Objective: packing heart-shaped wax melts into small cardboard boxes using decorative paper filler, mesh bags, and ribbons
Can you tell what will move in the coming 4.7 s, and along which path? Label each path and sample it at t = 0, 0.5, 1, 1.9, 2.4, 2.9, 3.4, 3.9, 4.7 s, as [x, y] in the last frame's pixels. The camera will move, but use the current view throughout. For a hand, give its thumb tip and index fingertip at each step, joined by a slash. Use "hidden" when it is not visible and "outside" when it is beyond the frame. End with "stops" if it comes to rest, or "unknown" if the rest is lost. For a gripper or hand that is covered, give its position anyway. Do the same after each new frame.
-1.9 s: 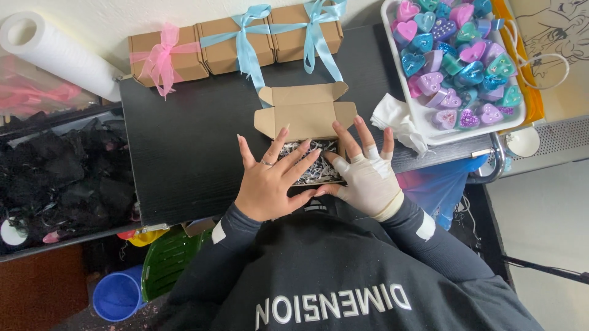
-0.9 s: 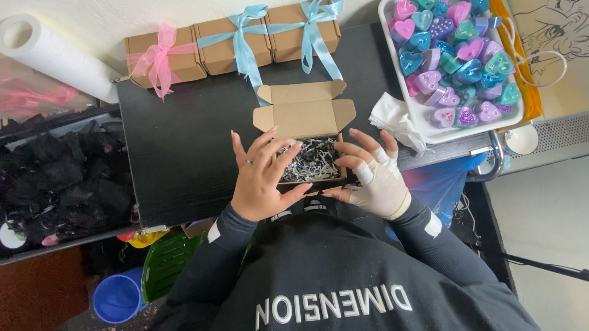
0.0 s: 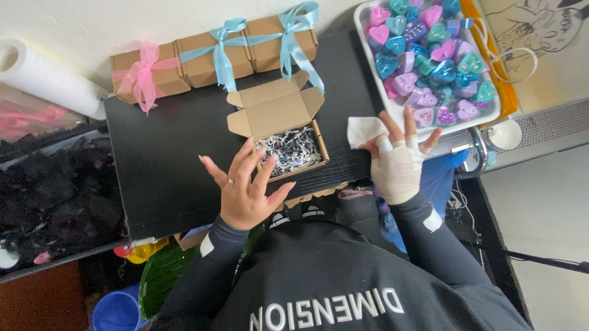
white tissue: [367, 131] [437, 149] [444, 143] [435, 161] [342, 235] [326, 185] [321, 203] [330, 213] [327, 195]
purple heart wax melt with green base: [445, 116] [445, 116] [452, 117] [436, 130] [324, 197] [315, 205] [318, 211] [312, 208] [334, 215]
left hand: [291, 183]/[274, 159] [329, 212]/[334, 201] [334, 214]/[336, 195] [324, 203]/[327, 193] [319, 207]/[325, 181] [305, 216]/[308, 171] [319, 226]/[302, 160] [323, 227]/[315, 181] [344, 232]/[342, 191]
right hand: [370, 143]/[378, 145] [440, 135]/[449, 132] [439, 129]/[456, 108] [421, 144]/[450, 122] [324, 215]/[326, 182] [336, 196]/[335, 164] [334, 214]/[319, 200] [327, 225]/[324, 207] [352, 213]/[319, 203]

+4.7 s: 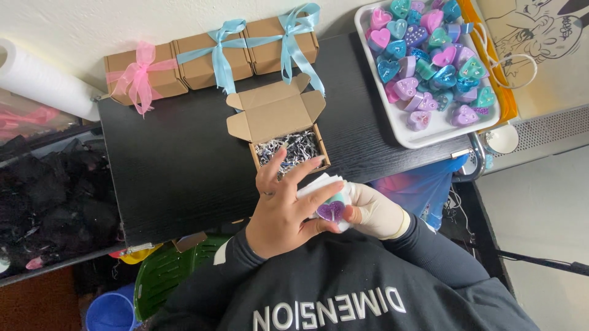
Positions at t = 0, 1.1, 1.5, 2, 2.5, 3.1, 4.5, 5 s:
white tissue: [326, 188] [469, 118] [457, 102] [407, 171] [331, 220] [328, 217] [332, 187] [336, 211]
purple heart wax melt with green base: [331, 210] [233, 175] [240, 174] stops
teal heart wax melt: [472, 69] [472, 69] [476, 67] [379, 157] [312, 225] [313, 221] [320, 203] [322, 206]
left hand: [341, 227]/[340, 186] [246, 185]/[231, 160] [249, 189]/[237, 161] [249, 182]/[239, 161] [301, 228]/[315, 200] [309, 230]/[299, 170] [322, 218]/[322, 193] [327, 227]/[327, 192]
right hand: [350, 209]/[316, 199] [469, 89]/[510, 66] [453, 74]/[491, 66] [385, 177]/[379, 136] [328, 246]/[303, 201] [323, 244]/[316, 212] [339, 202]/[308, 182] [343, 205]/[309, 206]

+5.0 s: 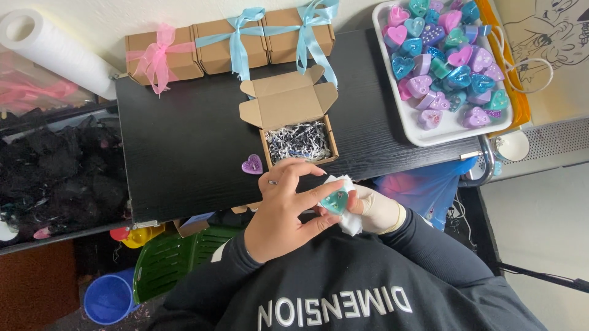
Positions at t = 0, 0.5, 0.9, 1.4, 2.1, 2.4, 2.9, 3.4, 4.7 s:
white tissue: [348, 206] [344, 199] [373, 125] [364, 111] [350, 120] stops
teal heart wax melt: [334, 200] [317, 196] [234, 183] stops
left hand: [339, 221]/[342, 185] [331, 217]/[321, 180] [254, 194]/[235, 170] [248, 192]/[227, 171] [136, 177]/[130, 167] [108, 189]/[84, 178] [56, 191]/[52, 193] [83, 177]/[74, 166] [217, 211]/[210, 208]
right hand: [355, 200]/[320, 200] [334, 190]/[331, 212] [372, 137]/[385, 126] [364, 129]/[376, 122] [355, 142]/[355, 123] [356, 137]/[355, 123] [360, 137]/[361, 123] [362, 140]/[363, 125] [255, 224]/[238, 201]

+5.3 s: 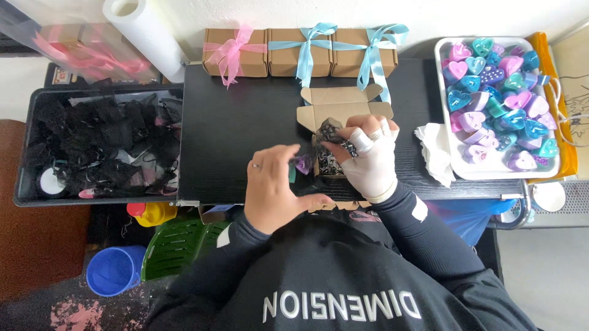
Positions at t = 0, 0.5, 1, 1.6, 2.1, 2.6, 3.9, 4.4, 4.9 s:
purple heart wax melt with green base: [304, 165] [304, 165] [304, 165] [304, 165] [304, 165] [304, 165] [357, 181] [329, 181] [319, 180]
black mesh drawstring bag: [333, 136] [365, 132] [323, 207] [331, 180] [317, 212] [307, 215] [311, 180] [312, 183] [316, 181]
black mesh drawstring bag: [311, 188] [259, 180] [135, 153] hidden hidden hidden hidden hidden hidden
left hand: [327, 195]/[295, 146] [270, 179]/[252, 179] [153, 149]/[122, 151] [193, 147]/[186, 141] [323, 253]/[323, 177] [313, 225]/[314, 205] [313, 188]/[314, 169] [328, 198]/[315, 173] [320, 191]/[313, 168]
right hand: [325, 151]/[336, 138] [365, 134]/[385, 129] [327, 201]/[336, 187] [333, 187]/[342, 176] [333, 219]/[324, 216] [319, 229]/[324, 214] [347, 197]/[358, 169] [323, 201]/[331, 169] [315, 198]/[320, 161]

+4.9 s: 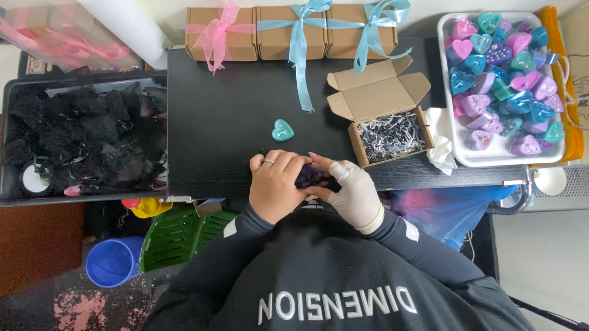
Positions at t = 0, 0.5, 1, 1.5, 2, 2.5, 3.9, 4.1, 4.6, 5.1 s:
purple heart wax melt with green base: [312, 175] [311, 175] [310, 175] [307, 175] [308, 174] [311, 179] hidden hidden hidden [324, 172]
black mesh drawstring bag: [309, 176] [309, 172] [312, 176] [308, 175] [311, 167] [318, 168] [330, 176] [334, 183] [335, 173] [333, 170]
left hand: [314, 185]/[306, 162] [305, 178]/[304, 151] [307, 172]/[304, 153] [304, 157]/[301, 160] [308, 147]/[304, 148] [311, 142]/[306, 142] [345, 155]/[337, 154] [348, 170]/[355, 164] [338, 163]/[349, 152] [321, 136]/[319, 127]
right hand: [309, 194]/[313, 154] [302, 185]/[314, 165] [320, 163]/[324, 158] [316, 163]/[318, 153] [320, 155]/[314, 136] [333, 154]/[332, 143] [355, 193]/[363, 185] [351, 198]/[356, 198] [351, 206]/[346, 207] [366, 209]/[366, 211]

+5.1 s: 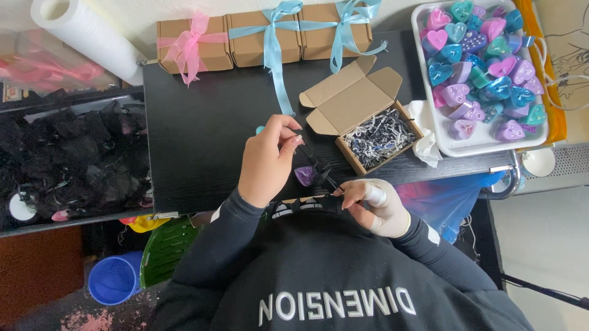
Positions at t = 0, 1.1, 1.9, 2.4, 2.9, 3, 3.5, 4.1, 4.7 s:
open cardboard box with paper filler: [365, 120] [365, 120] [365, 120] [365, 120] [365, 120] [365, 120] [373, 116] [358, 128] [355, 128]
purple heart wax melt with green base: [305, 175] [314, 178] [300, 177] [312, 181] [330, 181] [338, 181] [431, 141] [353, 156] [346, 153]
black mesh drawstring bag: [314, 171] [322, 173] [310, 171] [310, 178] [328, 179] [335, 179] [426, 137] [347, 154] [343, 153]
left hand: [299, 138]/[296, 128] [325, 190]/[309, 148] [318, 186]/[300, 170] [321, 190]/[302, 177] [339, 189]/[325, 176] [351, 194]/[331, 173] [369, 172]/[364, 155] [323, 175]/[326, 172] [325, 178]/[325, 173]
right hand: [351, 207]/[350, 210] [335, 178]/[331, 178] [365, 175]/[379, 156] [317, 200]/[314, 162] [338, 188]/[329, 164] [347, 184]/[338, 164] [443, 139]/[440, 116] [356, 151]/[345, 135] [345, 162]/[344, 137]

